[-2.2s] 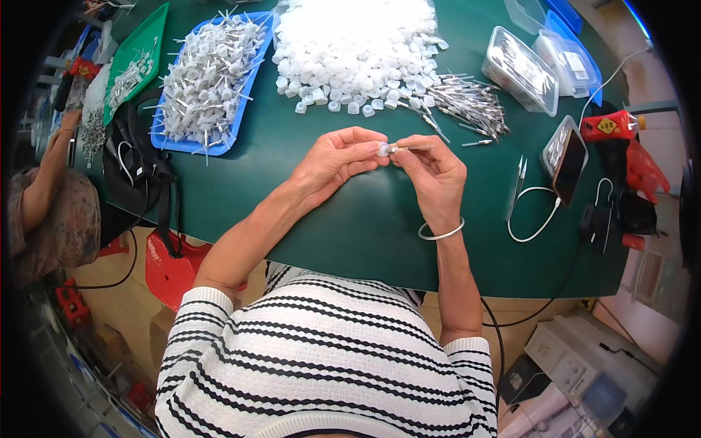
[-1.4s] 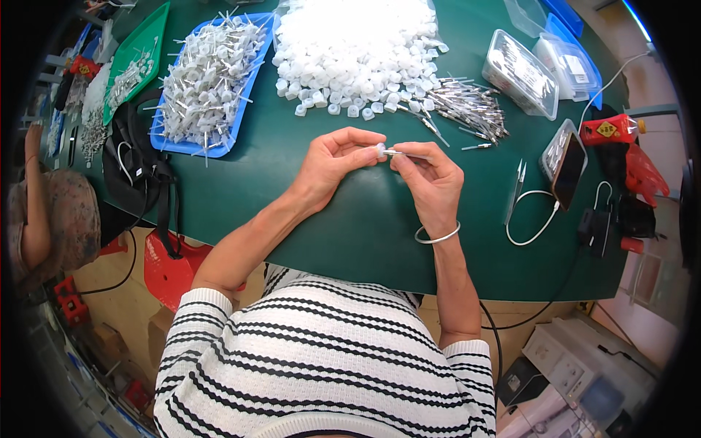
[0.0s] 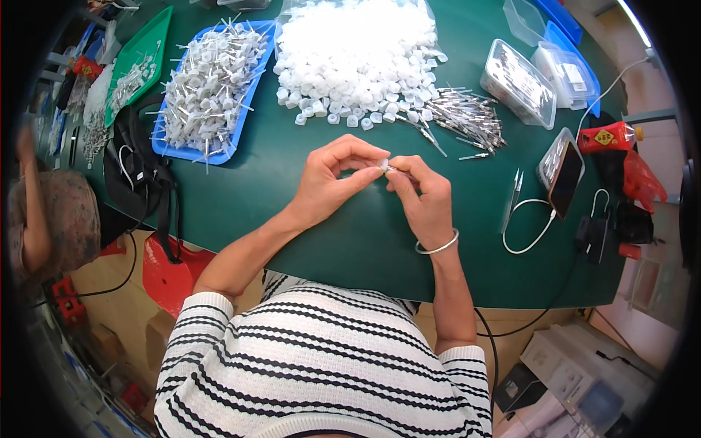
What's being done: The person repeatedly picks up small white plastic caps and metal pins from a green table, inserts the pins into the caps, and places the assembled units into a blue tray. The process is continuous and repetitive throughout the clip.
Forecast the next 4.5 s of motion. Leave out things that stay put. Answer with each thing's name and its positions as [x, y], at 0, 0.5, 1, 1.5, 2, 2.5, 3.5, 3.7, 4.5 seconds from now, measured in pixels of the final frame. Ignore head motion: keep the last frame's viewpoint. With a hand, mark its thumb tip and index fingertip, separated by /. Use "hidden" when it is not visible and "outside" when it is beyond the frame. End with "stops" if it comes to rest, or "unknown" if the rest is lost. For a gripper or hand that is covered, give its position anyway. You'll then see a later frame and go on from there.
small white plastic cap: [384, 165] [392, 175] [389, 186] [390, 193] hidden hidden hidden hidden hidden
thin metal pin: [398, 171] [399, 177] [394, 183] [395, 187] hidden hidden hidden hidden hidden
thin metal pin: [433, 141] [433, 141] [433, 141] [433, 141] [431, 140] [414, 162] [409, 174] [413, 174] [428, 154]
left hand: [376, 173]/[382, 155] [383, 182]/[392, 166] [385, 179]/[383, 174] [397, 187]/[389, 188] [181, 59]/[177, 55] [270, 110]/[272, 92] [380, 176]/[377, 179] [361, 174]/[361, 180] [348, 127]/[353, 115]
right hand: [390, 174]/[394, 171] [396, 177]/[389, 174] [394, 186]/[384, 189] [394, 192]/[382, 193] [443, 150]/[448, 150] [427, 169]/[430, 171] [394, 179]/[395, 168] [403, 177]/[400, 170] [422, 155]/[415, 147]

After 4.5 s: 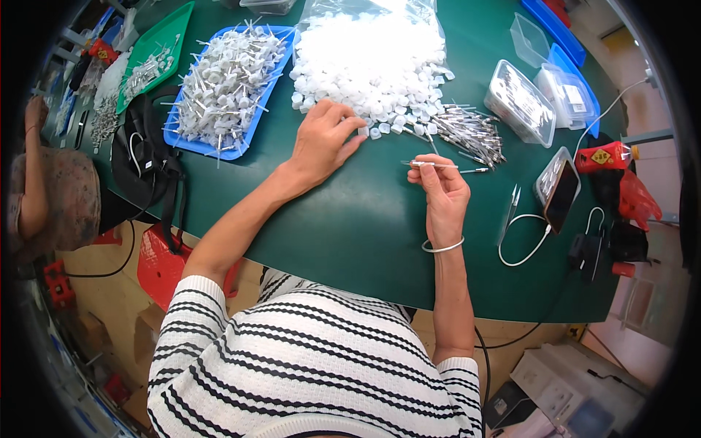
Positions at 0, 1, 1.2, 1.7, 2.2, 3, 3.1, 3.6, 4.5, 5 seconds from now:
small white plastic cap: [363, 130] [388, 169] stops
thin metal pin: [432, 164] [419, 168] [418, 169] [424, 172] [420, 175] stops
left hand: [357, 135]/[363, 124] [382, 164]/[388, 164] [381, 163]/[386, 166] [376, 163]/[390, 158] stops
right hand: [426, 165]/[420, 157] [418, 169]/[411, 164] [414, 170]/[410, 163] [413, 172]/[418, 165] [406, 172]/[413, 169] stops

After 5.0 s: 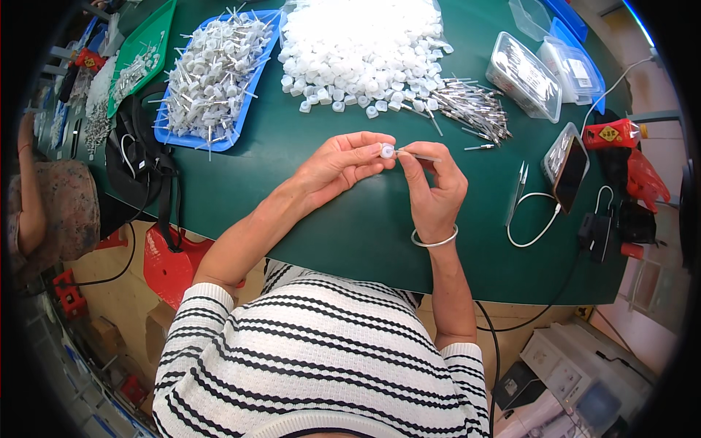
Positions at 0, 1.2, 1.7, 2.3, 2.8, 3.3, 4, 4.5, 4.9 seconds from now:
small white plastic cap: [387, 151] [387, 153] [387, 153] [387, 151] [389, 154] [389, 160] [398, 171] [399, 171] [395, 183]
thin metal pin: [416, 155] [416, 157] [416, 157] [410, 159] [402, 161] [400, 165] [407, 174] [406, 173] [401, 176]
left hand: [378, 145]/[390, 142] [378, 146]/[390, 143] [379, 148]/[391, 144] [379, 150]/[386, 139] [380, 160]/[387, 144] [380, 163]/[386, 154] [389, 179]/[392, 169] [384, 175]/[387, 162] [398, 178]/[395, 170]
right hand: [402, 155]/[410, 150] [401, 157]/[409, 152] [402, 158]/[410, 153] [407, 162]/[412, 147] [397, 164]/[401, 162] [394, 167]/[397, 171] [399, 176]/[395, 177] [406, 174]/[390, 189] [401, 183]/[390, 199]

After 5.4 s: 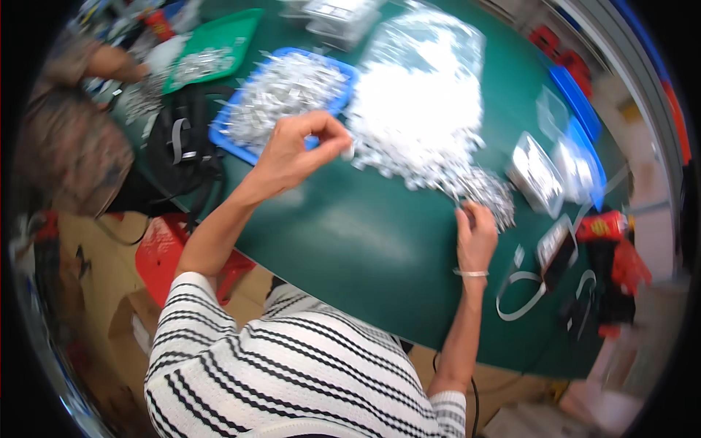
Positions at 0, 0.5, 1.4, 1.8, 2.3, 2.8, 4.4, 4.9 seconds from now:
small white plastic cap: [463, 191] [463, 191] [463, 191] [466, 197] [453, 214] [422, 215] hidden [424, 216]
thin metal pin: [458, 203] [467, 214] [446, 241] [502, 241] [493, 239] [456, 224] [448, 227] [448, 227]
left hand: [343, 144]/[340, 143] [268, 82]/[266, 67] [429, 221]/[421, 228] [457, 200]/[457, 190] [446, 216]/[450, 207] [416, 209]/[426, 210] unknown
right hand: [461, 214]/[466, 208] [471, 223]/[476, 226] [438, 247]/[449, 231] [493, 237]/[496, 232] [486, 237]/[485, 230] [444, 222]/[447, 217] [433, 224]/[442, 221] [434, 224]/[441, 221]

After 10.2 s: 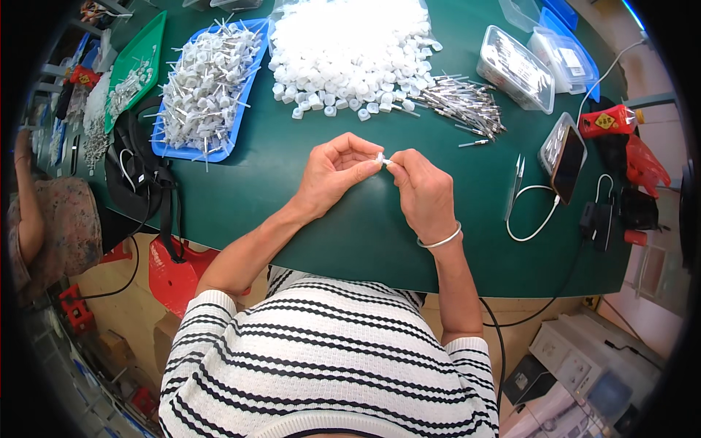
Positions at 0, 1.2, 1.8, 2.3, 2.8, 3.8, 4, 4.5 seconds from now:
small white plastic cap: [380, 159] [393, 169] [382, 185] hidden hidden hidden hidden hidden
thin metal pin: [391, 163] [400, 172] [389, 178] hidden hidden hidden hidden hidden
thin metal pin: [473, 143] [473, 143] [473, 143] [476, 151] [452, 140] [414, 139] [408, 141] [417, 141]
left hand: [376, 166]/[377, 152] [380, 174]/[382, 165] [383, 177]/[379, 177] [178, 51]/[175, 52] [262, 87]/[257, 78] [380, 156]/[387, 144] [378, 157]/[386, 142] [366, 143]/[379, 134]
right hand: [392, 163]/[400, 167] [399, 167]/[387, 173] [392, 179]/[383, 188] [485, 152]/[484, 143] [457, 139]/[451, 128] [416, 144]/[413, 132] [409, 146]/[407, 135] [413, 145]/[413, 134]

